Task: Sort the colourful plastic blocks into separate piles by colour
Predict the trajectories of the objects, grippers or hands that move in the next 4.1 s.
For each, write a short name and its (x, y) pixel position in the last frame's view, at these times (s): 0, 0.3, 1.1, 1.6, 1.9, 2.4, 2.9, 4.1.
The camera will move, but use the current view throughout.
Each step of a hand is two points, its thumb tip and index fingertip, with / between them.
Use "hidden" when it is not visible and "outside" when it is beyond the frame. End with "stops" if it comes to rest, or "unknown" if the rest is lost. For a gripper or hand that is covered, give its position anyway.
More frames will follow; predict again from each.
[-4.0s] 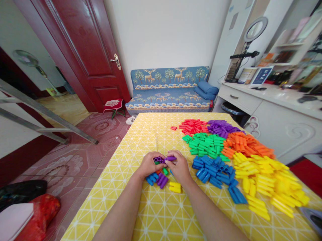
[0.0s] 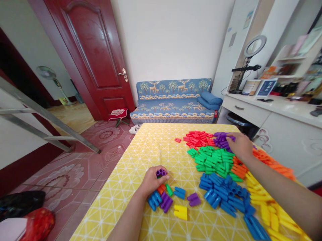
purple block: (161, 173) (161, 173) (163, 171) (181, 184) (182, 182) (235, 136) (237, 138) hidden
purple three-tube block: (166, 203) (166, 203) (166, 203) (166, 203) (166, 203) (166, 203) (166, 203) (170, 190)
left hand: (168, 177)/(167, 175) (166, 176)/(168, 174) (167, 174)/(169, 164) (177, 187)/(189, 171) (178, 186)/(183, 165) (184, 190)/(185, 179) (183, 189)/(185, 179) (162, 165)/(166, 167)
right hand: (227, 137)/(225, 136) (193, 163)/(189, 161) (182, 191)/(178, 183) (182, 188)/(182, 182) (183, 190)/(185, 182) (232, 139)/(237, 137) (236, 140)/(237, 138) (166, 194)/(167, 177)

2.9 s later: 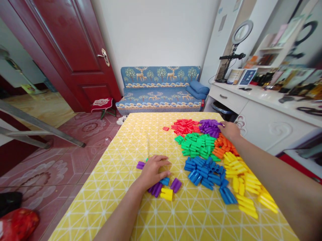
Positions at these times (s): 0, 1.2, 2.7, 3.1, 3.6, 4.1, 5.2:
purple block: (176, 185) (176, 185) (176, 185) (176, 185) (176, 185) (167, 177) (207, 128)
purple three-tube block: (155, 189) (157, 175) hidden (160, 182) stops
blue two-tube block: (165, 181) (165, 181) (165, 181) (165, 181) (165, 181) (165, 181) (152, 166)
orange block: (147, 176) (147, 176) (150, 176) (204, 143) (222, 147) hidden hidden
left hand: (170, 173)/(172, 164) (149, 153)/(154, 155) (154, 156)/(163, 156) (154, 157)/(162, 156) (155, 157)/(162, 156) (166, 177)/(169, 163) (160, 161)/(161, 156)
right hand: (218, 126)/(220, 124) (154, 179)/(154, 164) (154, 177)/(150, 170) (206, 144)/(208, 141) (220, 146)/(225, 140) (170, 174)/(167, 162) (208, 125)/(206, 124)

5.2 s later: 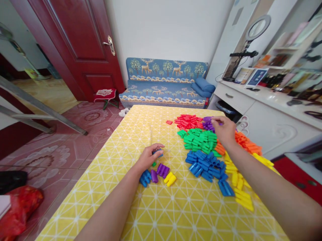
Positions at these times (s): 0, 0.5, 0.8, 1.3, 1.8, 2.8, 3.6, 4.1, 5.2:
purple block: (214, 121) (206, 118) hidden hidden hidden hidden hidden hidden hidden
purple three-tube block: (163, 171) (163, 171) (163, 171) (163, 171) (163, 171) (163, 171) hidden hidden (161, 162)
blue two-tube block: (158, 153) (160, 152) (165, 155) (162, 157) (165, 151) (206, 148) hidden hidden hidden
left hand: (163, 151)/(164, 147) (163, 154)/(165, 149) (161, 157)/(166, 149) (164, 154)/(165, 152) (164, 154)/(164, 149) (162, 151)/(165, 151) (147, 138)/(160, 138) (148, 138)/(159, 138) (153, 142)/(161, 141)
right hand: (214, 120)/(211, 119) (209, 118)/(206, 117) (175, 146)/(172, 143) (163, 166)/(162, 161) (165, 165)/(162, 154) (203, 148)/(202, 146) (155, 175)/(146, 167) (158, 166)/(152, 165) (148, 193)/(154, 163)

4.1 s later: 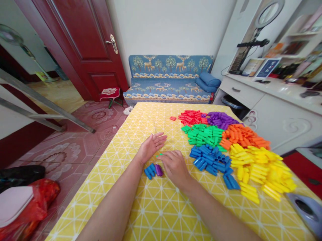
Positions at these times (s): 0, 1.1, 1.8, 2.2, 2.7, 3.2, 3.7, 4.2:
purple block: (159, 170) (159, 170) (169, 153) (170, 151) (171, 150) (172, 148) (169, 146) (172, 145)
purple three-tube block: hidden (165, 156) (173, 146) stops
blue three-tube block: (150, 171) (150, 171) (150, 171) (162, 153) (169, 151) (164, 145) (160, 141) (162, 143)
left hand: (152, 133)/(163, 134) (157, 137)/(165, 136) (153, 134)/(161, 134) (153, 134)/(159, 133) (171, 152)/(173, 143) (170, 150)/(169, 142) (165, 142)/(163, 137) (166, 144)/(166, 139)
right hand: (163, 160)/(157, 159) (154, 185)/(158, 157) (165, 152)/(165, 149) (158, 160)/(156, 159) (169, 152)/(165, 146) (171, 151)/(168, 142) (166, 150)/(167, 142) (171, 148)/(169, 141)

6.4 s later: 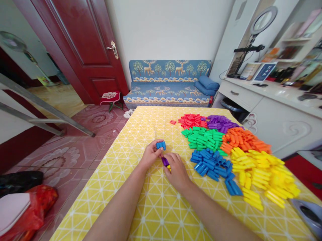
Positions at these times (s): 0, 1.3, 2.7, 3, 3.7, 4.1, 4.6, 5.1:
purple three-tube block: (165, 161) (216, 118) hidden hidden hidden hidden hidden hidden
blue three-tube block: (161, 145) (161, 146) (212, 156) (209, 163) hidden hidden hidden hidden
yellow block: (169, 167) (169, 167) (175, 171) (172, 165) (182, 178) (248, 150) (271, 159) hidden
pile of yellow blocks: (262, 175) (262, 175) (262, 175) (262, 175) (262, 175) (262, 175) (262, 175) (242, 172)
left hand: (165, 149)/(163, 141) (165, 149)/(164, 142) (179, 183)/(178, 169) (178, 174)/(177, 166) (185, 176)/(188, 159) (176, 158)/(178, 152) (176, 159)/(177, 154) (174, 153)/(174, 146)
right hand: (166, 166)/(160, 158) (219, 123)/(217, 124) (208, 155)/(207, 151) (205, 163)/(202, 158) (178, 183)/(175, 167) (240, 152)/(244, 147) (264, 153)/(266, 151) (242, 153)/(243, 149)

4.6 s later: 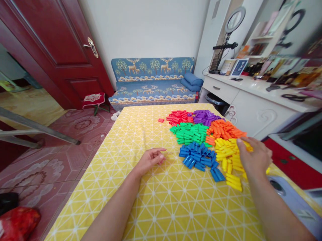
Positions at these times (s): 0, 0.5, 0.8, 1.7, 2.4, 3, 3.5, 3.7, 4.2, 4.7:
pile of yellow blocks: (234, 159) (220, 160) (190, 158) (177, 161) (173, 159) (172, 161) (164, 160) (164, 160) (166, 159) (163, 163)
pile of blue blocks: (199, 156) (194, 159) (171, 160) (154, 161) (154, 161) (155, 163) (155, 169) (155, 171) stops
pile of orange blocks: (224, 131) (224, 131) (224, 131) (224, 131) (224, 131) (201, 144) (188, 164) (188, 164) (189, 161) (187, 165)
pile of green blocks: (190, 133) (190, 133) (182, 128) (183, 128) (183, 128) (172, 125) (174, 126) (174, 126) (170, 125) (172, 123)
left hand: (165, 156)/(166, 151) (162, 151)/(162, 144) (158, 147)/(158, 138) (155, 145)/(157, 140) (154, 144)/(156, 140) (156, 145)/(159, 140) (147, 142)/(152, 138) (148, 142)/(152, 138) (148, 141)/(152, 137) (145, 141)/(149, 137)
right hand: (241, 140)/(243, 138) (224, 142)/(225, 138) (187, 143)/(188, 138) (194, 167)/(201, 153) unknown

